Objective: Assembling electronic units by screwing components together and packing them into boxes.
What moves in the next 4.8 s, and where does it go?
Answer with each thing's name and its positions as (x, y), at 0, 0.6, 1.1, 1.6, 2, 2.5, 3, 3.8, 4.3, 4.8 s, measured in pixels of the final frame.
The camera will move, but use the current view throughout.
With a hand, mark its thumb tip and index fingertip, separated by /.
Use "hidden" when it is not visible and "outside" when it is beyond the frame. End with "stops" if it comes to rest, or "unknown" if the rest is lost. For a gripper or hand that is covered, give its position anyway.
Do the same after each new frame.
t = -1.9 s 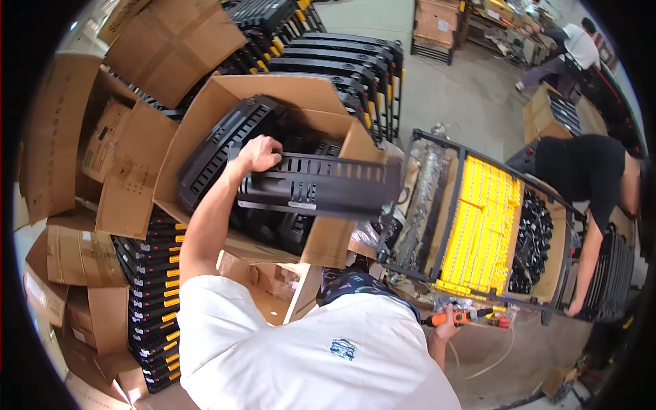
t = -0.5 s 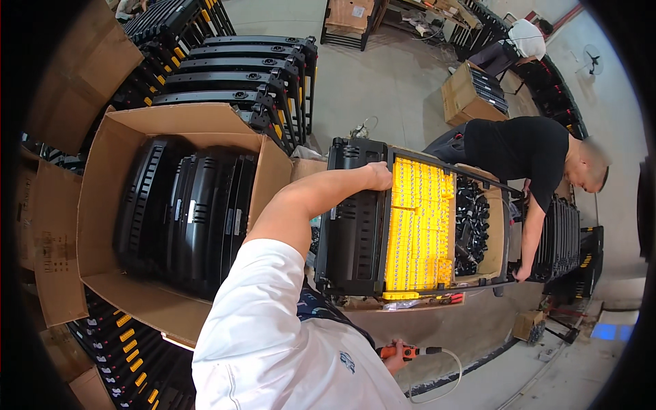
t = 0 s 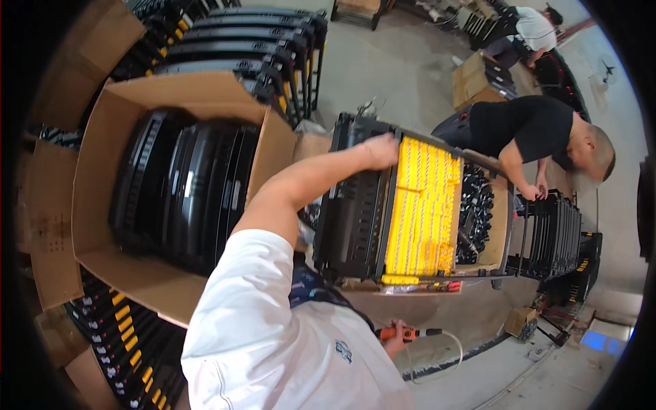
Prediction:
orange pneumatic screwdriver: (403, 334) (415, 341) (425, 332) (460, 289) (429, 278) (415, 242) (372, 181) (360, 173) (361, 173) (387, 187)
handful of small black screws: hidden hidden (320, 212) (311, 239) (340, 250) (343, 232) (300, 221) (319, 216) (319, 216) (330, 207)
left hand: (391, 156)/(392, 155) (330, 224)/(328, 220) (324, 206)/(326, 209) (314, 226)/(318, 235) (339, 233)/(353, 235) (343, 212)/(356, 213) (300, 212)/(305, 211) (321, 208)/(328, 207) (322, 206)/(325, 207) (331, 198)/(336, 195)
right hand: (400, 320)/(403, 323) (410, 330)/(411, 331) (421, 322)/(422, 323) (460, 279)/(459, 273) (442, 276)/(428, 261) (422, 234)/(411, 220) (357, 168)/(358, 165) (339, 167)/(341, 162) (336, 169)/(341, 164) (385, 179)/(372, 172)

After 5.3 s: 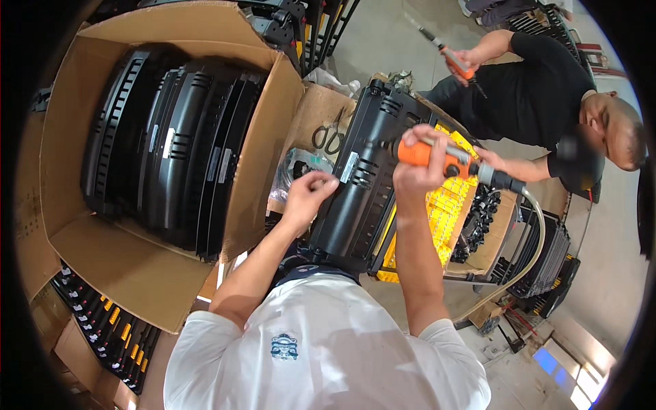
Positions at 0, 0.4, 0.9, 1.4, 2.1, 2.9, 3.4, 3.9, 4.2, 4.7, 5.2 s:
orange pneumatic screwdriver: (441, 159) (432, 91) (413, 80) (420, 75) (432, 174) (375, 290) (354, 274) (352, 269) (351, 269) (349, 269) (394, 337)
handful of small black screws: (319, 186) (310, 202) (302, 220) (296, 212) (321, 198) (286, 255) (282, 265) (291, 268) (293, 269) (304, 270) (349, 274)
left hand: (337, 187)/(336, 182) (318, 241)/(314, 233) (309, 221)/(309, 219) (298, 201)/(302, 205) (323, 187)/(329, 190) (291, 248)/(297, 249) (282, 261)/(286, 253) (290, 263)/(294, 258) (292, 261)/(300, 260) (304, 261)/(312, 262) (347, 265)/(354, 268)
right hand: (444, 141)/(429, 134) (420, 71)/(417, 72) (388, 64)/(393, 64) (399, 60)/(400, 59) (430, 159)/(420, 149) (366, 281)/(364, 267) (329, 261)/(334, 252) (327, 258)/(331, 248) unknown

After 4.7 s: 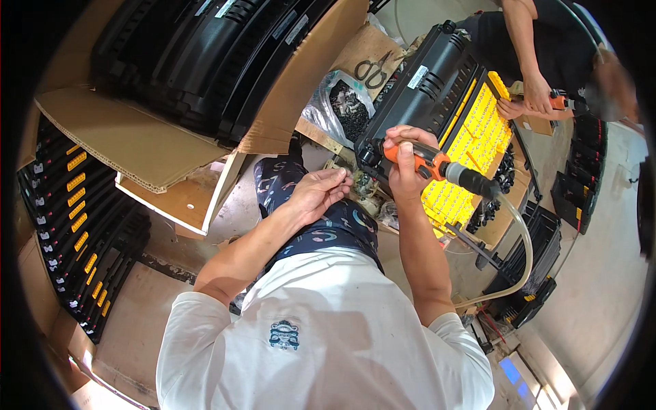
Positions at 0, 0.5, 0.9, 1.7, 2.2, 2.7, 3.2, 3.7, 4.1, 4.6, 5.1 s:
orange pneumatic screwdriver: (425, 161) (465, 256) (469, 275) (454, 241) (450, 234) (448, 231) (463, 253) (451, 215) (423, 255) (396, 290) (370, 327)
handful of small black screws: (339, 182) (392, 196) (406, 213) (357, 203) (323, 178) (324, 167) hidden hidden hidden hidden hidden
left hand: (342, 170)/(349, 175) (392, 184)/(397, 191) (409, 200)/(412, 207) (361, 194)/(367, 200) (332, 174)/(332, 175) (330, 160)/(332, 162) (345, 117)/(341, 121) (362, 102)/(358, 103) (405, 80)/(412, 85) (387, 76)/(400, 80) (295, 185)/(293, 187)
right hand: (403, 145)/(408, 136) (465, 259)/(462, 232) (466, 274)/(466, 251) (448, 225)/(452, 217) (442, 217)/(447, 209) (441, 215)/(444, 207) (457, 239)/(462, 228) (433, 204)/(437, 196) (413, 242)/(418, 241) (391, 278)/(395, 275) (377, 320)/(376, 319)

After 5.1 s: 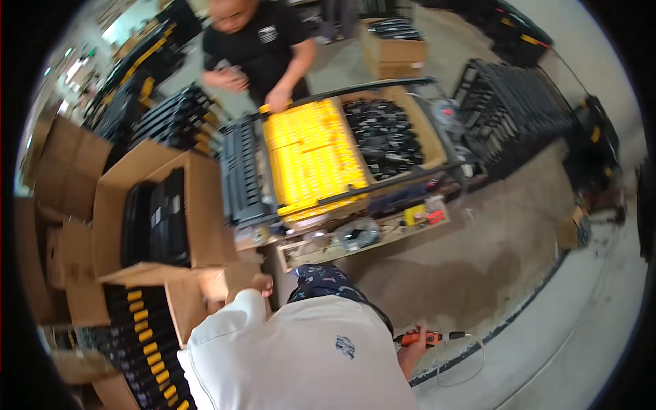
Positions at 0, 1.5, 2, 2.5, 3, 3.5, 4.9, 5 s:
orange pneumatic screwdriver: (422, 338) (559, 253) (573, 214) (574, 206) (577, 221) (575, 231) (540, 292) (541, 288)
pair of black metal frames: hidden (544, 107) (544, 107) (531, 103) (548, 105) (572, 124) (528, 174) (522, 167)
left hand: (271, 281)/(271, 283) (565, 149)/(563, 146) (546, 93)/(534, 85) (537, 93)/(527, 97) (544, 89)/(549, 91) (569, 103)/(577, 111) (552, 167)/(548, 168) (547, 162)/(542, 158)
right hand: (421, 326)/(422, 326) (564, 251)/(562, 250) (577, 213)/(576, 212) (577, 203)/(576, 202) (580, 219)/(579, 219) (579, 228)/(577, 228) (546, 287)/(544, 287) (546, 282)/(544, 282)

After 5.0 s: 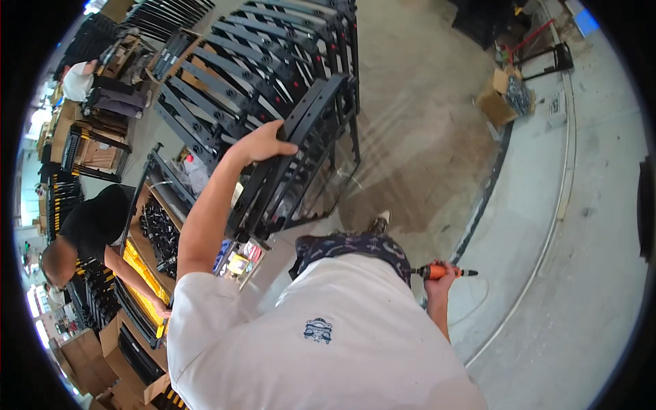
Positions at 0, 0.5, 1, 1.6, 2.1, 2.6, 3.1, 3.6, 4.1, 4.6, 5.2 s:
orange pneumatic screwdriver: (439, 272) (464, 235) (477, 207) (481, 141) (487, 167) (496, 198) (497, 252) (465, 272) (462, 269) (448, 226) (473, 258)
pair of black metal frames: (292, 159) (251, 162) stops
bunch of three black metal frames: (297, 26) (297, 26) (297, 26) (314, 18) (354, 2) (388, 41) (381, 120) (348, 162) (315, 179) (311, 164) (317, 167)
single black metal frame: hidden hidden hidden (283, 23) (283, 23) (283, 23) (283, 23) (283, 23) (283, 23) (283, 23) (285, 53)
left hand: (294, 150)/(296, 137) (320, 67)/(312, 51) (281, 7)/(270, 17) (298, 10)/(311, 3) outside (387, 7)/(399, 15) (396, 78)/(405, 89) (360, 130)/(368, 148) (315, 158)/(334, 168) (335, 172)/(319, 144) (287, 29)/(286, 32)
right hand: (446, 259)/(442, 259) (470, 227)/(467, 227) (486, 199)/(482, 199) (482, 132)/(479, 134) (491, 158)/(488, 160) (499, 188)/(496, 189) (503, 243)/(500, 244) (470, 262)/(467, 263) (467, 257)/(464, 258) (451, 215)/(448, 217) (474, 249)/(473, 255)

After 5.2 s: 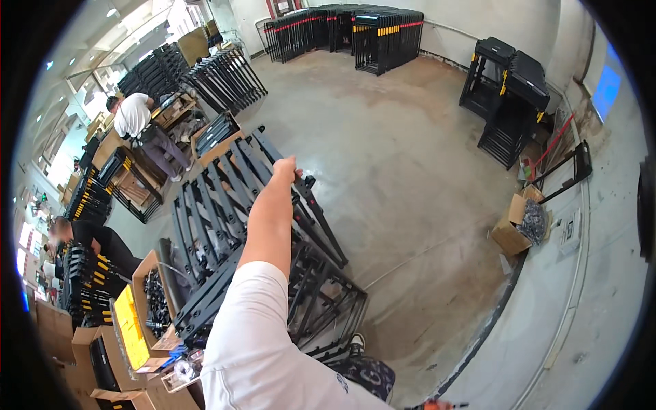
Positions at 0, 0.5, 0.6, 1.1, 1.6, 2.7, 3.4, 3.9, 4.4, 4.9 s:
orange pneumatic screwdriver: (436, 406) (427, 381) (418, 367) outside outside (150, 363) (175, 377) (177, 372) (177, 380) (177, 380)
single black metal frame: (292, 179) (383, 181) (371, 172) (174, 328) (125, 313) (154, 312) (166, 316) stops
left hand: (295, 156)/(295, 158) (388, 178)/(394, 177) (382, 134)/(382, 135) (60, 304)/(59, 300) (93, 351)/(101, 360) (120, 337)/(123, 343) (130, 333)/(128, 327) (156, 343)/(155, 337) (158, 338)/(160, 329) (147, 321)/(149, 315)
right hand: (440, 397)/(437, 403) (435, 378)/(438, 375) (427, 363)/(426, 356) outside outside (146, 358)/(148, 352) (171, 372)/(174, 369) (172, 368)/(175, 367) (173, 375)/(176, 373) (173, 374)/(176, 373)

